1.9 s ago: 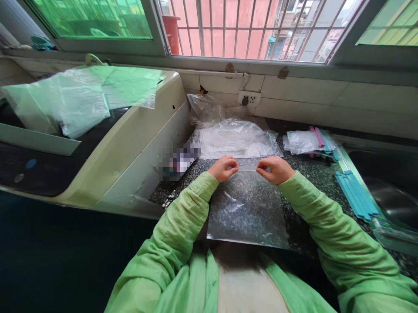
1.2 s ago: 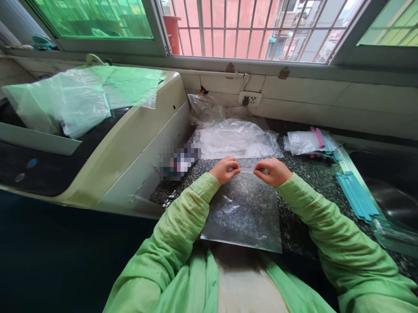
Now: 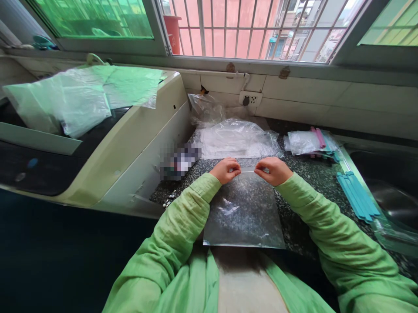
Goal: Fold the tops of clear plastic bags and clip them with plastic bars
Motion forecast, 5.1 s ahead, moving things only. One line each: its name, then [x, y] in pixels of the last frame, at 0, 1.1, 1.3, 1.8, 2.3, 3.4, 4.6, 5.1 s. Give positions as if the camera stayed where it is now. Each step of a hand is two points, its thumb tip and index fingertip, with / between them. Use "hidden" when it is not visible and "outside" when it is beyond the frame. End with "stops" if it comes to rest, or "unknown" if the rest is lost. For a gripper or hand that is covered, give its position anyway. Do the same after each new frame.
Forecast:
left hand: [241, 172]/[239, 174] [241, 172]/[239, 173] [242, 171]/[239, 173] [240, 169]/[238, 172] [243, 170]/[241, 172] [250, 168]/[247, 169] [252, 169]/[250, 170] [253, 166]/[251, 167]
right hand: [254, 170]/[256, 172] [255, 168]/[256, 171] [255, 168]/[256, 170] [257, 165]/[259, 167] [254, 167]/[256, 169] [259, 162]/[261, 165] stops

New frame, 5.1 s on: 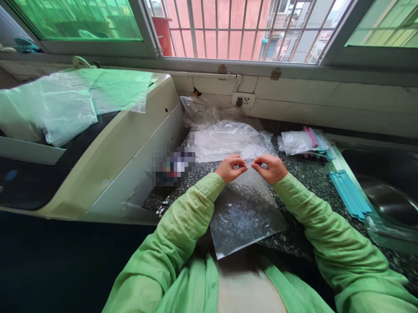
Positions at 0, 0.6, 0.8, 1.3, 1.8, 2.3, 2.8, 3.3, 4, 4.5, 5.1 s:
clear plastic bag: [246, 209] [245, 201] [245, 202] [244, 201] [244, 201] [244, 197] [244, 197] [244, 193] [242, 191] [242, 190] [241, 184]
left hand: [247, 168]/[245, 170] [242, 161]/[240, 163] [242, 161]/[240, 163] [242, 161]/[241, 162] [242, 161]/[241, 163] [238, 154]/[236, 155] [237, 153]/[236, 156] [233, 151]/[232, 153] [236, 149]/[232, 154] [235, 149]/[231, 154] [226, 146]/[226, 149]

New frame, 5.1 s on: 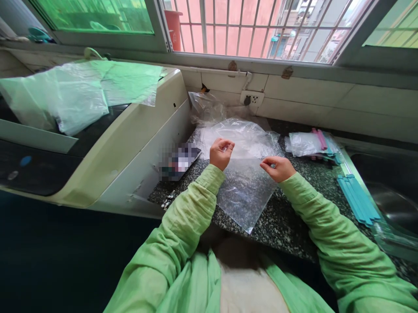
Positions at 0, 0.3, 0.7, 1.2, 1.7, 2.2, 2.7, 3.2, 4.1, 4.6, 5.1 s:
clear plastic bag: [247, 183] [245, 182] [246, 182] [245, 178] [244, 175] [245, 173] [244, 172] [245, 171] [244, 172] [246, 173] [241, 177]
right hand: [260, 164]/[261, 168] [258, 166]/[260, 170] [260, 164]/[260, 167] [263, 165]/[265, 169] [265, 163]/[266, 166] [269, 162]/[270, 164] [271, 162]/[269, 164] [272, 161]/[270, 163] [270, 163]/[270, 163] [268, 161]/[269, 159] [239, 183]/[236, 183]

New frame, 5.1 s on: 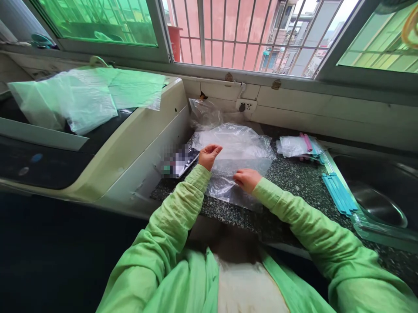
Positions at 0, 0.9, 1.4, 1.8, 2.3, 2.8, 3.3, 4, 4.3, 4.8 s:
clear plastic bag: [238, 176] [234, 188] [237, 191] [237, 192] [236, 192] [237, 192] [236, 196] [251, 190] [252, 189] [236, 193]
left hand: [224, 148]/[220, 149] [210, 170]/[211, 172] [206, 186]/[208, 186] [206, 189]/[208, 188] [205, 191]/[208, 188] [204, 194]/[208, 189] [205, 193]/[209, 189] [237, 157]/[231, 163] [245, 155]/[241, 161] [239, 156]/[235, 159]
right hand: [236, 181]/[233, 182] [237, 192]/[231, 187] [265, 210]/[255, 205] [274, 189]/[269, 187] [260, 193]/[257, 192] [219, 169]/[218, 168] [213, 171]/[215, 172] [254, 155]/[255, 158] [262, 155]/[261, 158] [255, 163]/[257, 166]

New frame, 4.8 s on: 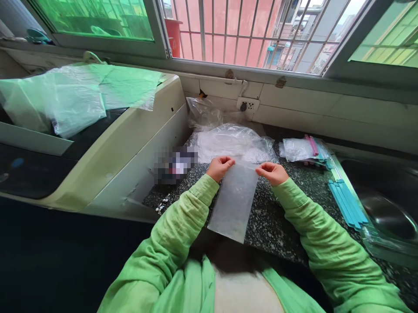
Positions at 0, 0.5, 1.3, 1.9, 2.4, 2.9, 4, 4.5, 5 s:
clear plastic bag: [234, 201] [234, 204] [233, 205] [233, 206] [234, 206] [232, 206] [236, 211] stops
left hand: [238, 160]/[234, 164] [241, 164]/[236, 167] [245, 169]/[238, 171] [245, 169]/[241, 171] [247, 170]/[241, 171] [246, 170]/[240, 172] [249, 174]/[243, 175] [248, 174]/[243, 175] [251, 176]/[245, 178]
right hand: [255, 169]/[257, 171] [255, 175]/[259, 177] [254, 178]/[258, 179] [252, 179]/[256, 180] [252, 178]/[256, 180] stops

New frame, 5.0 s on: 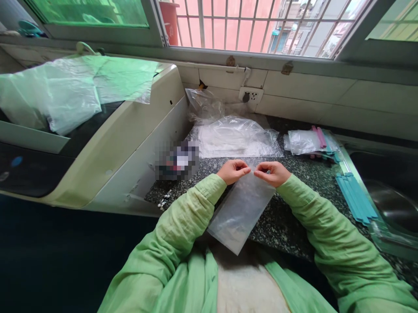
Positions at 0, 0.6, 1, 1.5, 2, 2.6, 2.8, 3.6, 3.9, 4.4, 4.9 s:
clear plastic bag: [241, 209] [246, 203] [247, 204] [251, 198] [254, 192] [255, 191] [256, 190] [261, 185] [265, 180] [268, 178] [268, 177]
left hand: [254, 171]/[247, 173] [255, 174]/[249, 178] [256, 176]/[250, 180] [257, 178]/[251, 185] [254, 176]/[250, 184] [253, 176]/[248, 183] [253, 176]/[247, 183] [253, 176]/[244, 183] [253, 175]/[239, 181] [253, 173]/[236, 180] [253, 171]/[234, 177]
right hand: [252, 172]/[258, 176] [257, 168]/[261, 171] [256, 168]/[259, 171] [262, 163]/[264, 166] [268, 160]/[270, 162] [269, 158]/[270, 161] [270, 157]/[271, 160] [276, 155]/[277, 157] [281, 151]/[282, 154] [283, 149]/[284, 153] [284, 149]/[285, 152]

